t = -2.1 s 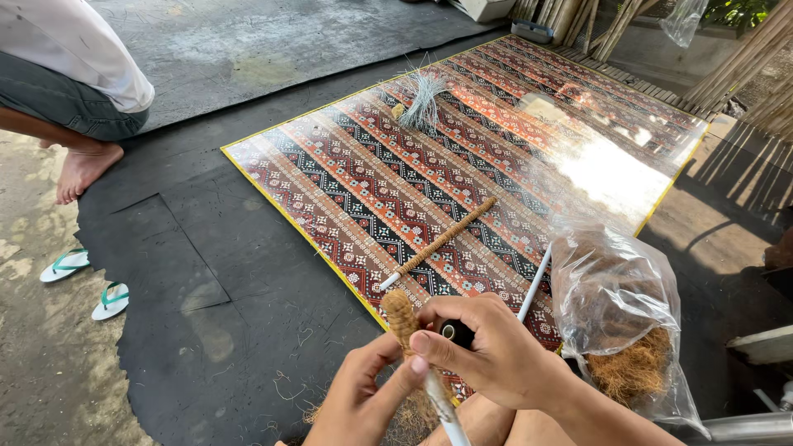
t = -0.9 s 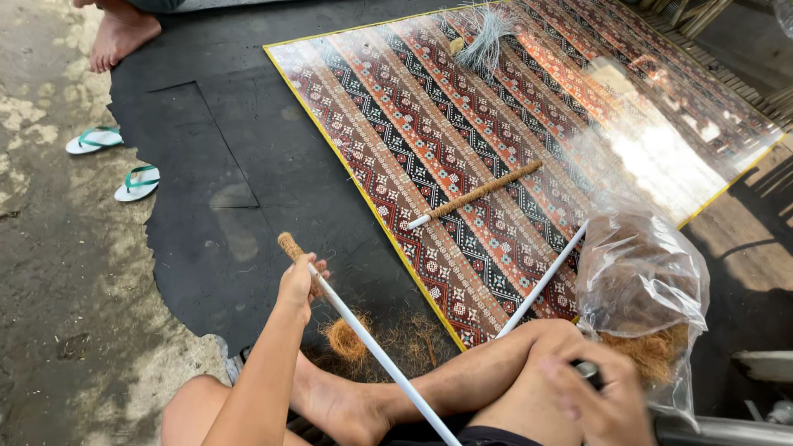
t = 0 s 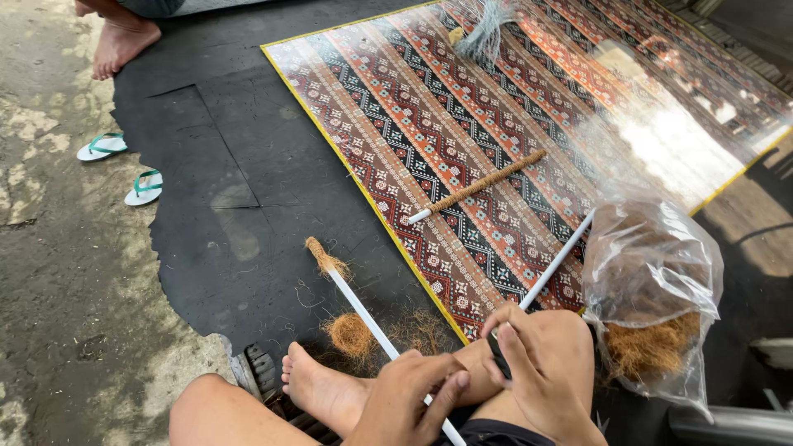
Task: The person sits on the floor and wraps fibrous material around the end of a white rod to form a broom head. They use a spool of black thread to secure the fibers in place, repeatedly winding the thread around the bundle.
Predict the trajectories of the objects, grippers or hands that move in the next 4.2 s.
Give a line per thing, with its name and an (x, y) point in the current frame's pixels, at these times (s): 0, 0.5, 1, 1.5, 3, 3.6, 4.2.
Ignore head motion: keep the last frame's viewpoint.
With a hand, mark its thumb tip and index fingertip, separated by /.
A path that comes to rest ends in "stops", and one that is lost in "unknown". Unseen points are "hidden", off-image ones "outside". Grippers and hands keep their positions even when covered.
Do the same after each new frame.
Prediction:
white rod with fiber-wrapped end: (375, 330) (375, 330) (377, 316) (377, 297) (391, 305) (399, 311) (392, 304)
spool of black thread: (501, 351) (462, 331) (480, 325) (502, 328) (532, 340) hidden hidden
left hand: (464, 379)/(456, 382) (453, 364)/(446, 360) (466, 352)/(456, 352) (488, 361)/(476, 358) (511, 364)/(501, 361) (495, 384)/(485, 395) (402, 254)/(338, 203)
right hand: (505, 324)/(484, 336) (463, 331)/(455, 323) (487, 328)/(486, 319) (518, 335)/(510, 322) (534, 357)/(556, 333) outside/(524, 421) (573, 439)/(534, 415)

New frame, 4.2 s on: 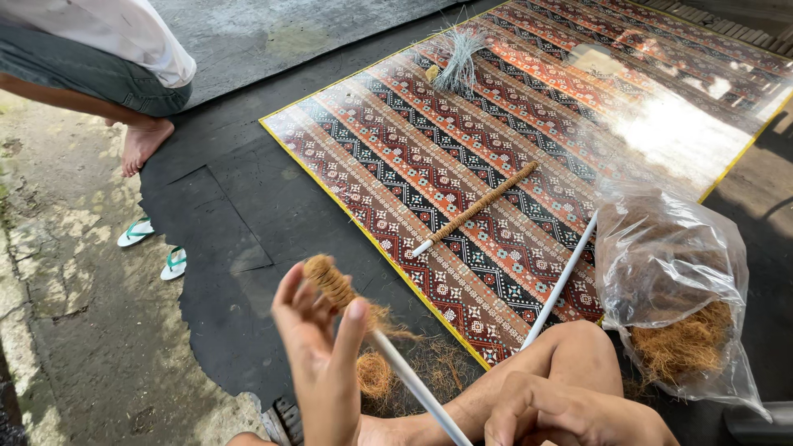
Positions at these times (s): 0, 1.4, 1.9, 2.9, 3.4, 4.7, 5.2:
white rod with fiber-wrapped end: (382, 343) (485, 329) (519, 338) (443, 336) (428, 321) (462, 332) (454, 327)
spool of black thread: hidden (574, 289) (579, 383) (663, 223) hidden (579, 308) (570, 308)
left hand: (358, 304)/(305, 266) (520, 306)/(512, 335) (554, 325)/(551, 345) (475, 315)/(465, 355) (456, 304)/(442, 341) (487, 323)/(476, 356) (477, 314)/(473, 343)
right hand: outside/(506, 434) (580, 297)/(571, 259) (591, 382)/(559, 359) (714, 225)/(685, 214) (483, 375)/(472, 363) (609, 311)/(550, 280) (548, 305)/(549, 303)

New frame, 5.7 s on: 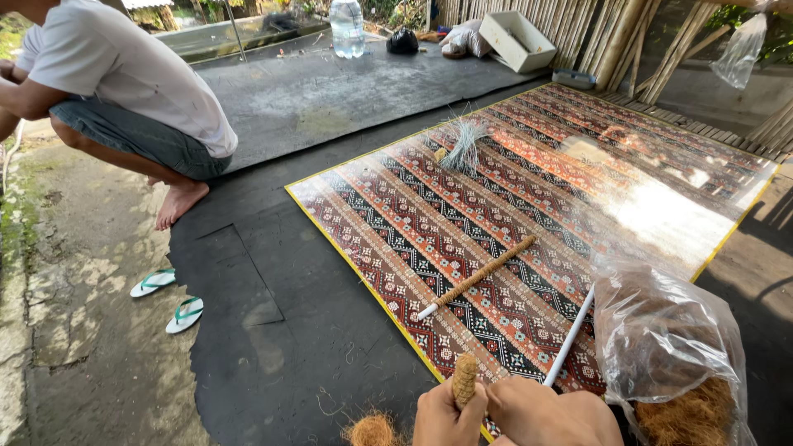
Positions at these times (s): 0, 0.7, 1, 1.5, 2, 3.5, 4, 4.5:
white rod with fiber-wrapped end: (463, 388) (433, 362) (441, 374) (433, 375) (464, 392) (450, 385) (462, 393) (465, 395)
spool of black thread: (552, 375) (543, 395) (539, 402) (513, 364) (495, 383) (489, 398) (497, 383) (515, 388)
left hand: (475, 385)/(477, 399) (453, 366)/(442, 388) (460, 374)/(451, 397) (451, 374)/(440, 399) (477, 393)/(474, 405) (466, 381)/(469, 398) (475, 388)/(480, 395) (483, 391)/(484, 391)

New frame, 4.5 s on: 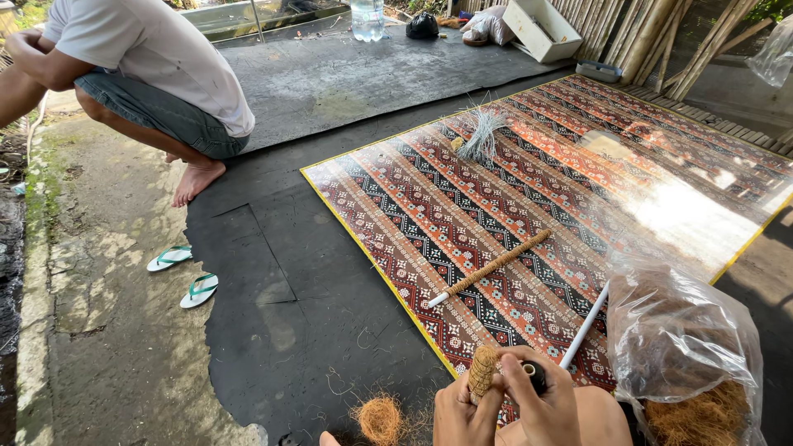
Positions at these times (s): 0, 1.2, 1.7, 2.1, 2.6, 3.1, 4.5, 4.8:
white rod with fiber-wrapped end: (480, 380) (461, 433) (467, 430) (473, 429) (472, 422) (471, 419) (462, 407) (459, 413)
spool of black thread: (530, 377) (536, 371) (544, 371) (550, 372) (547, 367) (543, 364) (519, 361) (518, 362)
clump of brown coconut fiber: (379, 419) (379, 418) (396, 418) (401, 422) (401, 425) (440, 383) (444, 361) (445, 369)
left hand: (498, 377)/(499, 378) (378, 410)/(350, 408) (399, 428)/(386, 391) (401, 427)/(400, 411) (396, 423)/(379, 405) (435, 387)/(439, 370) (453, 359)/(467, 353) (463, 370)/(463, 365)
right hand: (500, 361)/(493, 355) (495, 365)/(503, 358) (503, 365)/(509, 358) (509, 365)/(516, 362) (508, 362)/(510, 356) (503, 359)/(523, 371) (480, 358)/(491, 358) (479, 359)/(490, 362)

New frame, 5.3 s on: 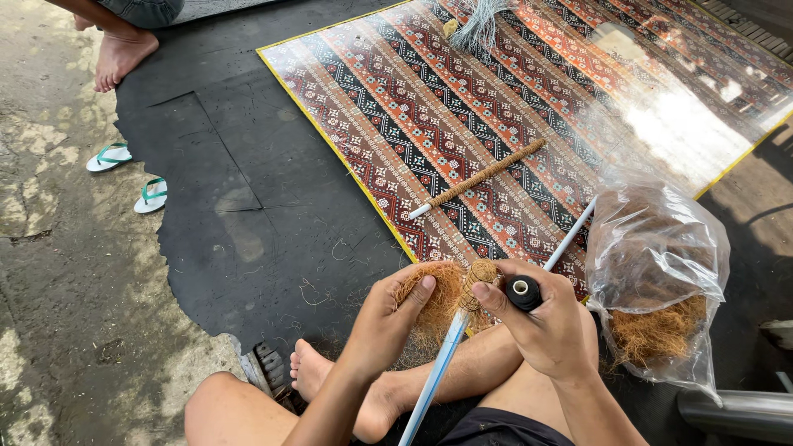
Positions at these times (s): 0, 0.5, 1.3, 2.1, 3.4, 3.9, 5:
white rod with fiber-wrapped end: (449, 343) (448, 341) (441, 361) (437, 375) (444, 395) (477, 324) (463, 272)
spool of black thread: (522, 291) (518, 286) (513, 304) (513, 319) (509, 367) (567, 332) (561, 245)
clump of brown coconut fiber: (430, 295) (428, 306) (454, 342) (450, 374) hidden hidden hidden
left hand: (435, 279)/(455, 271) (445, 302)/(462, 290) (441, 310)/(458, 328) (463, 341)/(457, 346) (477, 382)/(470, 398) (499, 342)/(495, 345) (501, 241)/(492, 263)
right hand: (475, 287)/(484, 283) (473, 282)/(481, 276) (460, 311)/(470, 293) (461, 335)/(472, 317) (453, 385)/(464, 350) (469, 326)/(503, 297) (513, 236)/(532, 268)

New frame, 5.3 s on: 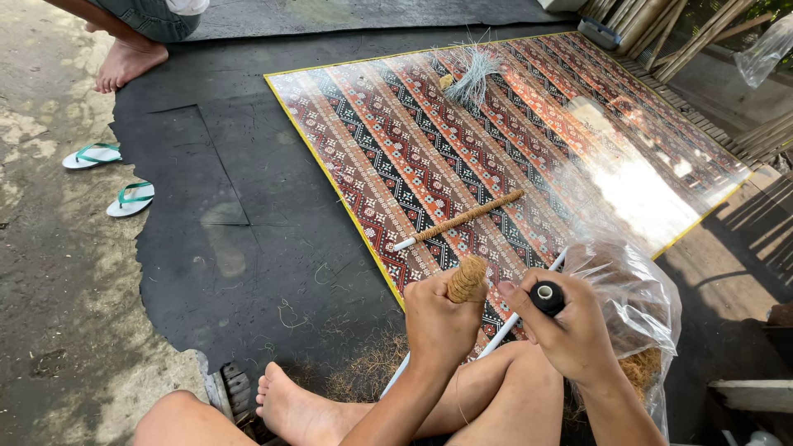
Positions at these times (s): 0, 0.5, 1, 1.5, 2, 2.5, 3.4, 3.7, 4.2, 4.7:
white rod with fiber-wrapped end: (452, 300) (497, 372) (457, 322) (467, 315) (491, 289) (492, 284) (479, 301) (472, 309) (444, 327) (452, 305)
spool of black thread: (546, 297) (498, 297) (477, 361) (560, 315) (549, 277) (541, 277) (526, 294) (521, 305) (503, 301) (506, 271)
left hand: (487, 278)/(475, 299) (567, 347)/(551, 355) (504, 285)/(489, 289) (512, 286)/(504, 290) (495, 291)/(496, 268) (481, 283)/(492, 266) (482, 302)/(490, 308) (486, 323)/(489, 305) (476, 288)/(476, 308) (503, 246)/(496, 260)
right hand: (505, 290)/(523, 317) (493, 322)/(522, 304) (460, 334)/(473, 326) (514, 291)/(526, 279) (500, 267)/(504, 250) (492, 270)/(495, 256) (475, 295)/(479, 269) (468, 307)/(472, 278) (461, 294)/(467, 263) (470, 258)/(494, 267)

